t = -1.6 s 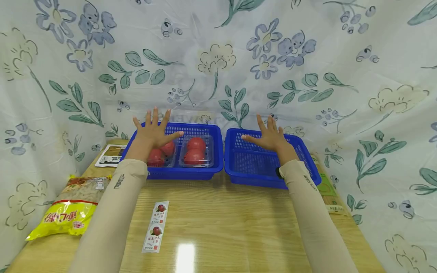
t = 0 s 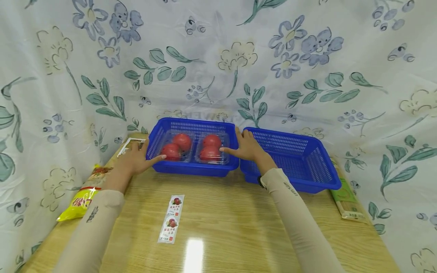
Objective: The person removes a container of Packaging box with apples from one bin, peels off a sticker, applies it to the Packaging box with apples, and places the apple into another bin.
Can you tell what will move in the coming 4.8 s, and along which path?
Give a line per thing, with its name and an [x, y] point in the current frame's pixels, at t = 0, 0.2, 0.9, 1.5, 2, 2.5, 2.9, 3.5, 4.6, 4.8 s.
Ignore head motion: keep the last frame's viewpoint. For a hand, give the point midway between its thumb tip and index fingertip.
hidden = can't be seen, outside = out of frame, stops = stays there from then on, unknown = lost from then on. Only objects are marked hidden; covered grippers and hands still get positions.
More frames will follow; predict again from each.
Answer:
right hand: [224, 139] [220, 140] [202, 146] [191, 147] [186, 149] [181, 152] [181, 151] [178, 149] stops

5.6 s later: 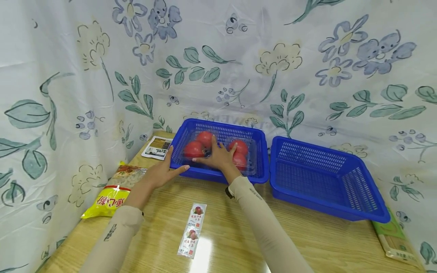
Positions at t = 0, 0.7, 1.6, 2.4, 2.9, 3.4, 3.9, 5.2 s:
clear plastic box of apples: [199, 146] [200, 144] [199, 144] [202, 143] [207, 138] [222, 145] [236, 165] [250, 207]
left hand: [174, 155] [173, 156] [174, 156] [174, 156] [173, 156] [173, 151] [200, 147] [225, 197]
right hand: [199, 147] [196, 144] [199, 141] [206, 139] [215, 135] [233, 137] [251, 156] [275, 189]

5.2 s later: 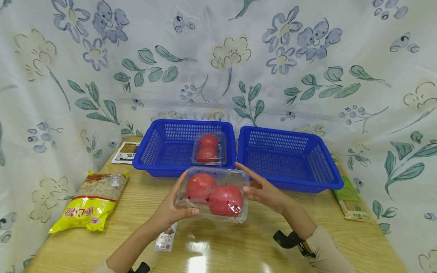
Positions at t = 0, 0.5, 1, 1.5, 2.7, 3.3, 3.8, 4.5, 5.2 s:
clear plastic box of apples: [213, 194] [215, 202] [219, 202] stops
apple label sticker: [171, 210] [171, 210] [171, 210] [171, 210] [171, 210] [171, 210] [177, 211] [191, 190] [210, 202]
white sticker backing strip: [167, 235] [167, 235] [167, 235] [167, 235] [167, 235] [169, 223] [171, 218] [186, 203] [204, 219]
left hand: [189, 189] [192, 200] [198, 204] [198, 202] [175, 205] [166, 217] [168, 216] [183, 211] [206, 219]
right hand: [235, 175] [238, 192] [234, 202] [232, 201] [236, 203] [237, 203] [235, 204] [212, 202] [200, 209]

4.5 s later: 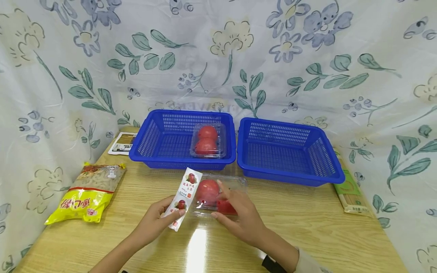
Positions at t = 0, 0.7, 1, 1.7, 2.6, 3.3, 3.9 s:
apple label sticker: [189, 184] [209, 197] [210, 197] [214, 191] [225, 182] [222, 185] [218, 186]
white sticker backing strip: [183, 199] [201, 216] [205, 215] [203, 213] [178, 202] [187, 201] [187, 201]
left hand: [181, 205] [204, 215] [206, 217] [199, 217] [168, 200] [189, 185] [207, 180]
right hand: [211, 198] [198, 205] [198, 205] [210, 196] [220, 191] [215, 194] [213, 197]

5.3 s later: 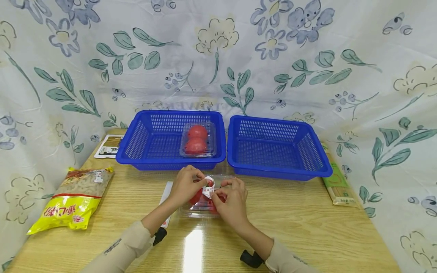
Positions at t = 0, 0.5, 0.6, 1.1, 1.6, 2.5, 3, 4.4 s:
left hand: [202, 182] [203, 182] [204, 182] [205, 185] [204, 190] [202, 191] [198, 191] [188, 196]
right hand: [207, 196] [209, 196] [210, 198] [207, 189] [206, 191] [209, 193] [212, 195] [223, 193]

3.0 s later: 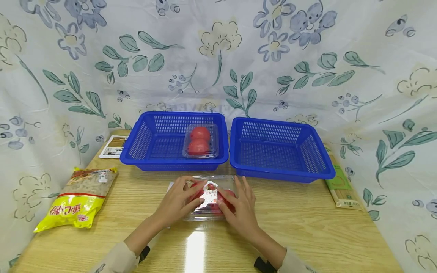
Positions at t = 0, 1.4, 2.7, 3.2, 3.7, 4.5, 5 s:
clear plastic box of apples: [210, 198] [212, 196] [215, 197] [226, 177] [248, 149] [266, 137] [266, 135]
apple label sticker: [210, 194] [212, 190] [213, 191] [228, 171] [250, 141] [268, 130] [268, 127]
left hand: [201, 192] [190, 196] [191, 196] [196, 178] [217, 160] [237, 156] [237, 157]
right hand: [214, 195] [225, 193] [226, 195] [239, 178] [257, 152] [274, 140] [275, 138]

